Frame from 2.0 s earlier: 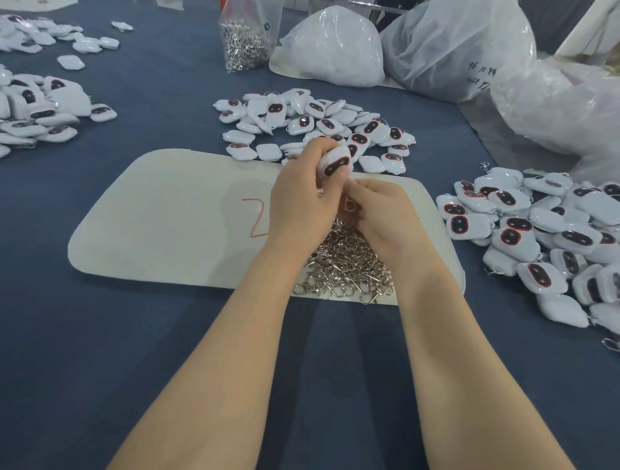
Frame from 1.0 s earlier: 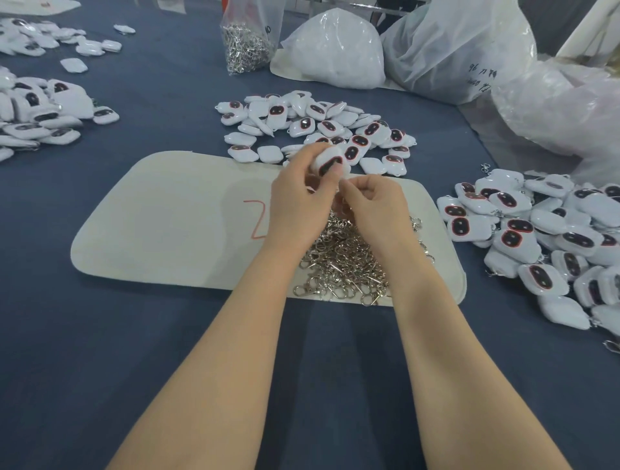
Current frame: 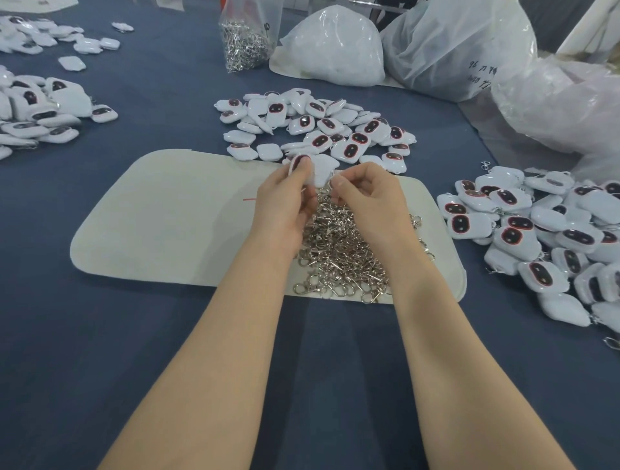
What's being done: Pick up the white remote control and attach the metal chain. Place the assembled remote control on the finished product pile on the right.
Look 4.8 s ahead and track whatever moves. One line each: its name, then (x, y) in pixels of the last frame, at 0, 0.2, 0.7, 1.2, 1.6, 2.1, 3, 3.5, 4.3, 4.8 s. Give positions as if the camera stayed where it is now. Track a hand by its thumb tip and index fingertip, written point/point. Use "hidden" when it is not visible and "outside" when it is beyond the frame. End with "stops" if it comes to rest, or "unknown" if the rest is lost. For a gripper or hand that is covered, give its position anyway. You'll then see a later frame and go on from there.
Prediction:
white remote control: (314, 169) (327, 156) (311, 163) (316, 168) (327, 154) (325, 152) (316, 161) (478, 179) (503, 216) (503, 216)
metal chain with clasp: (335, 184) (341, 186) (335, 182) (331, 183) (340, 184) (346, 185) (336, 177) (476, 141) hidden hidden
left hand: (309, 161)/(310, 163) (330, 155)/(329, 139) (303, 155)/(309, 165) (306, 161)/(310, 165) (331, 150)/(327, 136) (327, 145)/(330, 134) (320, 154)/(328, 150) (315, 153)/(318, 153) (268, 171)/(273, 167) (310, 156)/(307, 143)
right hand: (334, 179)/(335, 182) (338, 179)/(334, 189) (335, 175)/(335, 170) (329, 175)/(331, 177) (337, 178)/(335, 185) (344, 175)/(336, 183) (331, 170)/(333, 173) (435, 151)/(429, 153) (314, 178)/(314, 167) (338, 158)/(351, 140)

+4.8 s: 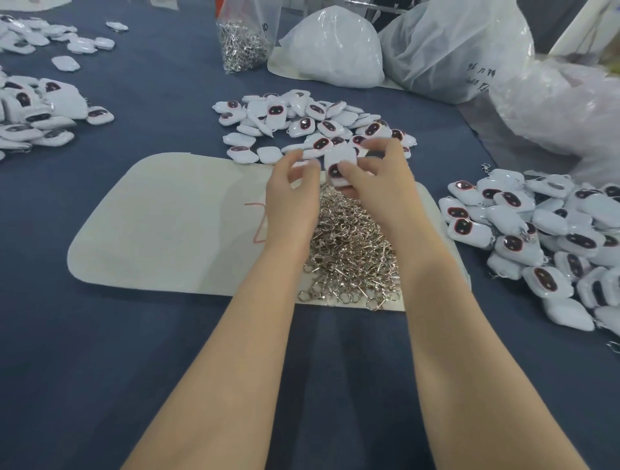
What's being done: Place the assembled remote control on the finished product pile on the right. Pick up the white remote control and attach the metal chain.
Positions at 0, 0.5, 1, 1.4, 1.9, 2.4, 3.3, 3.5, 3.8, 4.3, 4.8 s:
white remote control: (340, 164) (272, 168) (280, 173) (309, 171) (317, 186) (312, 184) (309, 182) (311, 182) stops
metal chain with clasp: hidden hidden hidden (360, 176) (351, 179) (337, 179) (336, 183) (341, 182) stops
left hand: (313, 160)/(310, 147) (273, 172)/(274, 169) (285, 168)/(275, 161) (317, 176)/(318, 175) (339, 182)/(326, 173) (329, 182)/(335, 185) (328, 175)/(328, 176) (328, 179)/(332, 175) (326, 178)/(334, 176) stops
right hand: (340, 162)/(354, 144) (303, 185)/(301, 176) (322, 189)/(318, 188) (360, 175)/(359, 158) (357, 172)/(362, 168) (344, 173)/(346, 156) (343, 180)/(342, 174) (337, 179)/(338, 172) (337, 180)/(339, 175) (339, 181)/(338, 177) (337, 181)/(337, 179)

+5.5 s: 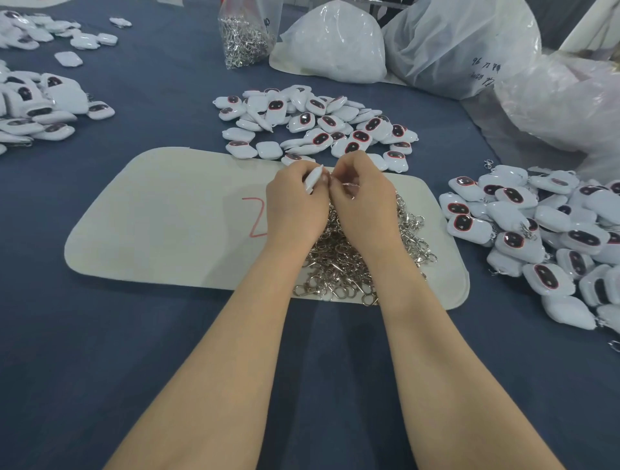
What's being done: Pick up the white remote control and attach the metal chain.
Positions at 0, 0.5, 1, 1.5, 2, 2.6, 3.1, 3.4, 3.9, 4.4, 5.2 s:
metal chain with clasp: (338, 179) (339, 182) (337, 184) (335, 173) (336, 181) (335, 173) (338, 178) (341, 179) (347, 180) (338, 182) (328, 168)
left hand: (319, 172)/(328, 174) (326, 177)/(333, 181) (323, 179)/(324, 176) (323, 167)/(328, 167) (323, 175)/(325, 174) (322, 167)/(329, 167) (323, 172)/(332, 173) (329, 172)/(335, 175) (333, 177)/(329, 172) (325, 177)/(315, 168) (313, 174)/(320, 176)
right hand: (333, 181)/(333, 177) (336, 182)/(338, 179) (336, 183)/(334, 181) (333, 176)/(336, 172) (335, 179)/(336, 178) (331, 174)/(335, 170) (336, 177)/(336, 176) (345, 179)/(345, 179) (352, 179)/(351, 179) (341, 183)/(339, 182) (328, 170)/(327, 165)

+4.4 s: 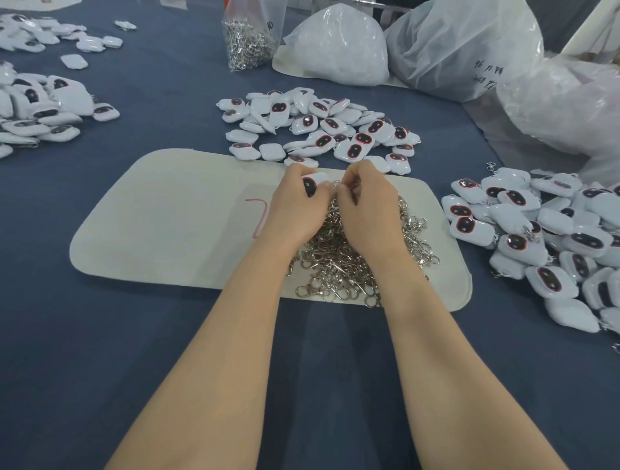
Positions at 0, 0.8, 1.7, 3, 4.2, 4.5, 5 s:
white remote control: (316, 183) (314, 181) (306, 169) (309, 175) (306, 167) (304, 177) (303, 170)
metal chain with clasp: (341, 184) (331, 170) (330, 177) (325, 178) (330, 178) (324, 179) (326, 186)
left hand: (328, 178)/(318, 170) (316, 176)/(323, 178) (307, 158)/(306, 154) (310, 171)/(315, 170) (307, 161)/(309, 154) (308, 172)/(314, 173) (303, 160)/(308, 156)
right hand: (344, 185)/(342, 184) (331, 172)/(330, 167) (328, 173)/(329, 172) (324, 181)/(325, 174) (328, 178)/(328, 175) (322, 177)/(323, 177) (326, 179)/(324, 189)

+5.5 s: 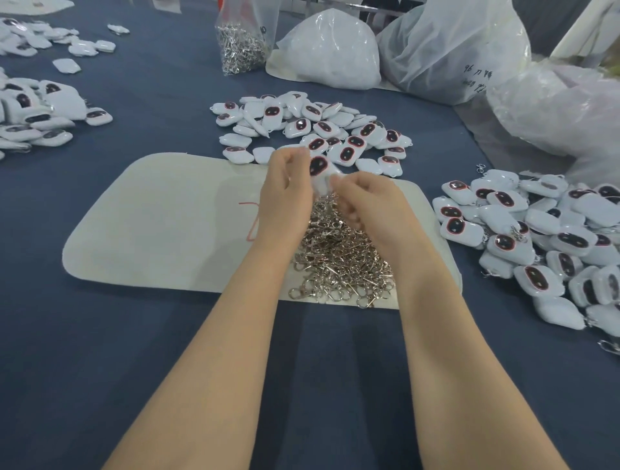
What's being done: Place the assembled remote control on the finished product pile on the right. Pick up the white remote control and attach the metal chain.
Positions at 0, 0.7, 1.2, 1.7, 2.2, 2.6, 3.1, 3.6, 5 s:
white remote control: (324, 172) (537, 202) stops
white remote control: (368, 167) (365, 165) (360, 155) (296, 172) (300, 179) (302, 180) (309, 182) (305, 179) (310, 182)
metal chain with clasp: hidden hidden hidden (336, 204) (338, 178) (338, 178) (335, 178) (324, 176) (330, 179)
left hand: (304, 147)/(313, 154) (286, 165)/(292, 164) (298, 161)/(307, 163) (294, 165)/(295, 163) (302, 170)/(299, 164) (330, 178)/(325, 177) (324, 180)/(319, 187) (321, 180)/(324, 177) (323, 178)/(324, 184)
right hand: (330, 175)/(335, 196) (359, 175)/(353, 166) (371, 153)/(373, 142) (323, 205)/(331, 194) (351, 172)/(340, 178) (350, 170)/(342, 168) (347, 172)/(344, 166) (328, 177)/(320, 172) (338, 178)/(329, 168)

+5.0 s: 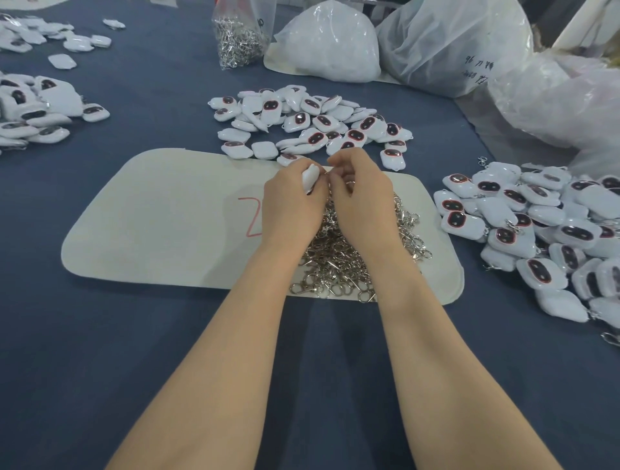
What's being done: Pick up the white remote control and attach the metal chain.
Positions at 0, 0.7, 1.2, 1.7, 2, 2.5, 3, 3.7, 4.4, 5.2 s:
white remote control: (310, 176) (296, 172) (300, 172) (302, 174) (304, 176) (304, 175) (302, 176) (303, 173) (313, 175) (313, 178)
left hand: (323, 173)/(324, 178) (320, 170)/(326, 166) (321, 168)/(325, 170) (319, 168)/(323, 170) (319, 169)/(321, 175) (320, 168)/(325, 172) (321, 172)/(325, 176) (316, 168)/(303, 161) (321, 170)/(321, 170) (321, 179)/(324, 154)
right hand: (338, 173)/(328, 162) (321, 174)/(326, 168) (329, 170)/(330, 171) (327, 174)/(330, 170) (326, 176)/(331, 173) (329, 174)/(329, 176) (328, 174)/(332, 174) (337, 172)/(338, 170) (341, 173)/(342, 170) (343, 172)/(345, 167)

